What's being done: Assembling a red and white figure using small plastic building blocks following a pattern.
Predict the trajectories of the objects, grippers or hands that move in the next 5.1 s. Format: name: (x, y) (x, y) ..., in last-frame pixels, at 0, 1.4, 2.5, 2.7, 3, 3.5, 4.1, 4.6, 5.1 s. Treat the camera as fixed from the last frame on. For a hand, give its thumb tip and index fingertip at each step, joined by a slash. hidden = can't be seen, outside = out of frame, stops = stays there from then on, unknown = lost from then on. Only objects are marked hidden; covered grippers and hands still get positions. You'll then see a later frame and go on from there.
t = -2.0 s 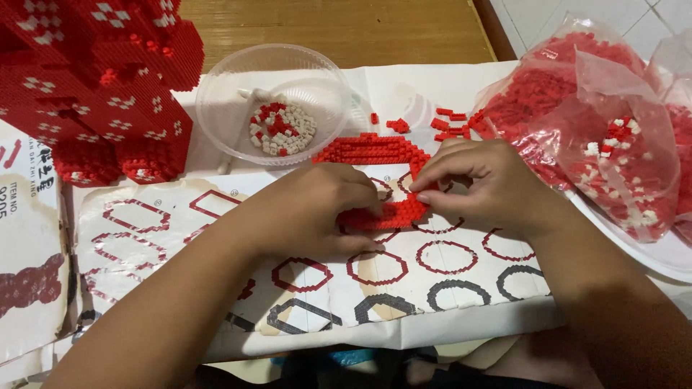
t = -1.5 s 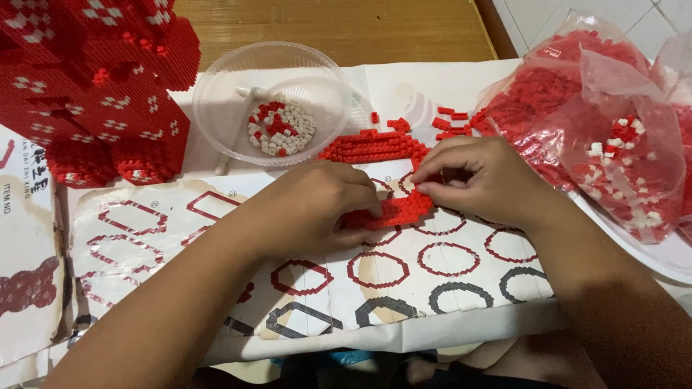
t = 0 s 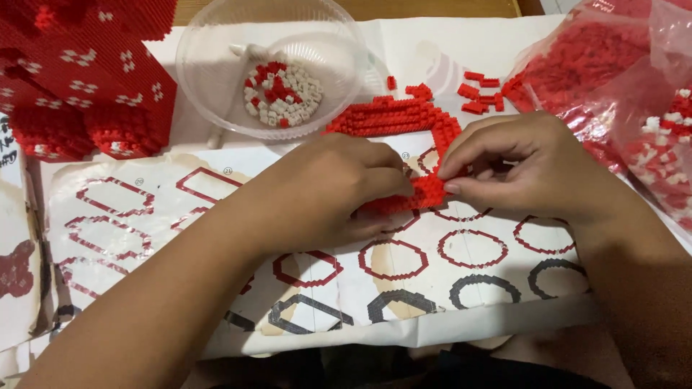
red octagonal ring of blocks: (391, 157) (397, 157) (395, 157) (396, 157) (396, 157) (402, 157) (407, 164) stops
left hand: (409, 217)/(406, 199) (405, 223)/(404, 196) (393, 228)/(381, 201) (393, 230)/(385, 202) (391, 226)/(384, 204) (395, 266)/(393, 188) (381, 286)/(387, 243) (365, 347)/(368, 313) (373, 343)/(367, 315)
right hand: (447, 189)/(440, 179) (484, 214)/(479, 203) (491, 212)/(476, 193) (489, 210)/(481, 197) (491, 214)/(484, 189) (489, 227)/(488, 191) (525, 234)/(529, 216) (439, 323)/(433, 301) (435, 312)/(430, 300)

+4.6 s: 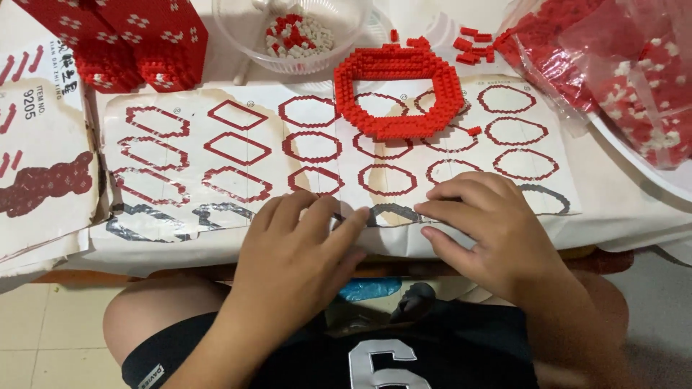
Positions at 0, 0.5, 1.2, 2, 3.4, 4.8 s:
red octagonal ring of blocks: (398, 92) (398, 92) (398, 92) (398, 92) (252, 150) (219, 131)
small red block: (475, 131) (475, 131) (475, 131) (475, 131) (475, 131) (420, 149)
left hand: (359, 246)/(362, 210) (365, 241)/(361, 212) (356, 235)/(354, 213) (353, 187)/(353, 161) (215, 202)/(250, 178) (406, 146)/(414, 138)
right hand: (422, 229)/(418, 210) (419, 223)/(415, 212) (417, 231)/(415, 209) (479, 156)/(478, 126) (477, 149)/(478, 120) (435, 152)/(430, 144)

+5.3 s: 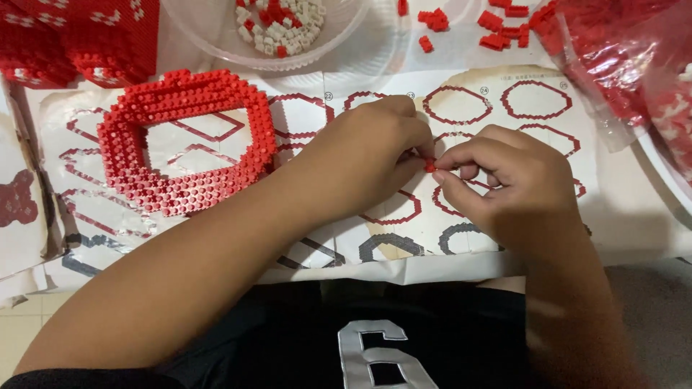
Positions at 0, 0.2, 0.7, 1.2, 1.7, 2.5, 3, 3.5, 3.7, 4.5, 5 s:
small red block: (426, 44) (426, 44) (426, 44) (426, 44) (425, 43) (465, 155) (461, 157) (443, 162) stops
left hand: (421, 164)/(432, 160) (419, 164)/(433, 160) (413, 172)/(427, 164) (420, 172)/(427, 161) (416, 171)/(431, 161) (424, 176)/(434, 161) (423, 172)/(432, 166) (423, 174)/(427, 171) (423, 175)/(426, 174) (422, 173)/(422, 174) (420, 168)/(415, 176)
right hand: (442, 175)/(439, 169) (450, 172)/(442, 170) (445, 171)/(441, 169) (475, 162)/(466, 158) (440, 48)/(427, 26) (473, 181)/(469, 139) (461, 167)/(461, 149) (446, 172)/(448, 154) (448, 172)/(448, 154) (450, 174)/(446, 161) (464, 172)/(447, 159)

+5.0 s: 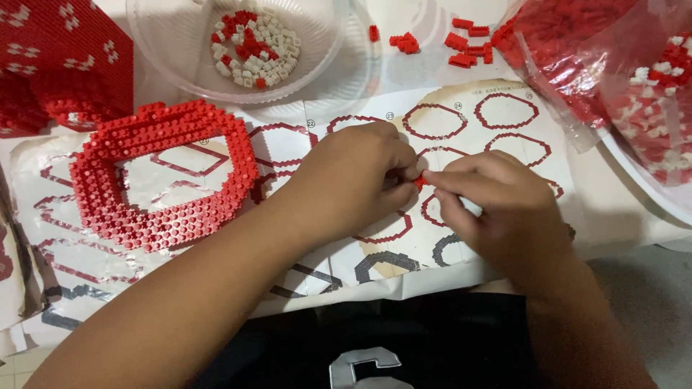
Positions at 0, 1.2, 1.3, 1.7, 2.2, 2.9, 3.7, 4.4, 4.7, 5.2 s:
small red block: (418, 185) (417, 185) (419, 184) (418, 182) (415, 184) (417, 185) (425, 189) (427, 191) stops
small red block: (422, 179) (421, 179) (424, 180) (424, 178) (422, 179) (424, 180) (431, 185) stops
small red block: (374, 33) (374, 33) (374, 33) (374, 33) (376, 27) (464, 169) (472, 183) (447, 184) stops
left hand: (405, 185)/(401, 193) (405, 189)/(409, 191) (405, 189)/(406, 195) (406, 188)/(404, 182) (403, 190)/(411, 179) (418, 203)/(414, 181) (413, 198)/(417, 192) (418, 201)/(424, 193) (419, 203)/(421, 194) (422, 205)/(419, 194)
right hand: (446, 186)/(429, 175) (457, 189)/(426, 182) (461, 199)/(428, 171) (459, 123)/(436, 108) (378, 32)/(378, 25) (469, 207)/(475, 171) (480, 193)/(486, 165) (441, 195)/(450, 181) (443, 194)/(450, 176) (441, 191)/(445, 177)

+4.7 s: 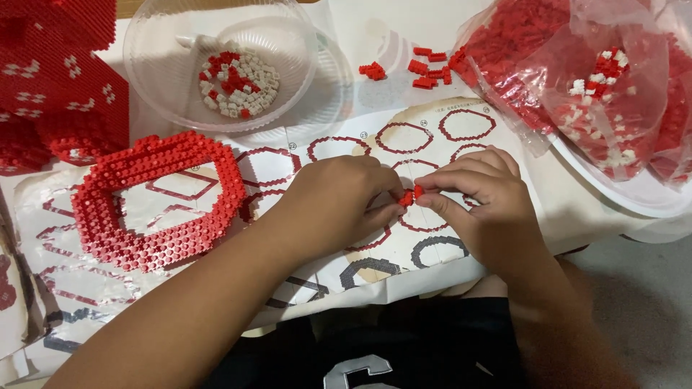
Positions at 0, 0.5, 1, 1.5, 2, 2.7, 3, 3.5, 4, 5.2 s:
small red block: (409, 197) (410, 196) (408, 197) (405, 199) (408, 201) (408, 199) (414, 198) (411, 199) (413, 197) (420, 208)
small red block: (418, 191) (416, 190) (414, 191) (407, 194) (408, 197) (410, 195) (420, 194) (413, 195) (417, 192) (429, 208)
left hand: (395, 211)/(397, 203) (398, 213)/(395, 203) (398, 211)/(387, 215) (397, 211)/(383, 214) (396, 211)/(386, 216) (396, 212)/(391, 213) (399, 211)/(395, 211) (401, 211)/(392, 213) (399, 213)/(389, 211) (404, 217)/(413, 194)
right hand: (417, 201)/(421, 185) (414, 199)/(417, 186) (414, 200)/(416, 189) (416, 196)/(420, 201) (422, 195)/(429, 196) (412, 197)/(421, 197) (462, 206)/(423, 191) (427, 196)/(426, 201) (464, 202)/(427, 187) (428, 213)/(431, 201)

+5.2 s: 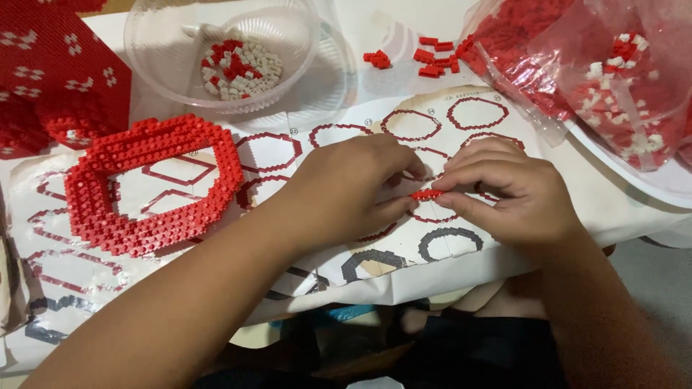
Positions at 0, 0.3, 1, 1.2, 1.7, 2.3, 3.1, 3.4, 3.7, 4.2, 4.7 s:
small red block: (417, 196) (425, 191) (404, 173) (405, 176) (400, 180) (401, 179) (401, 178) (403, 179) (403, 178) (395, 174) (391, 175)
small red block: (426, 194) (433, 191) (408, 171) (409, 173) (407, 177) (408, 176) (408, 175) (409, 176) (409, 175) (400, 170) (398, 171)
small red block: (436, 193) (442, 191) (412, 169) (412, 170) (413, 173) (414, 171) (415, 171) (415, 172) (415, 172) (405, 164) (404, 166)
left hand: (409, 204)/(419, 180) (422, 202)/(424, 195) (400, 178)/(406, 167) (394, 176)/(401, 174) (388, 184)/(397, 179) (390, 183)/(399, 179) (389, 184)/(399, 176) (390, 182)/(399, 177) (389, 183)/(397, 175) (389, 186)/(386, 170) (389, 185)/(394, 171)
right hand: (435, 200)/(438, 187) (437, 199)/(437, 185) (430, 209)/(425, 189) (437, 195)/(435, 195) (402, 259)/(375, 247) (409, 256)/(381, 240) (412, 250)/(382, 241) (415, 251)/(388, 243) (417, 253)/(395, 246) (425, 53)/(425, 49) (398, 67)/(385, 39)

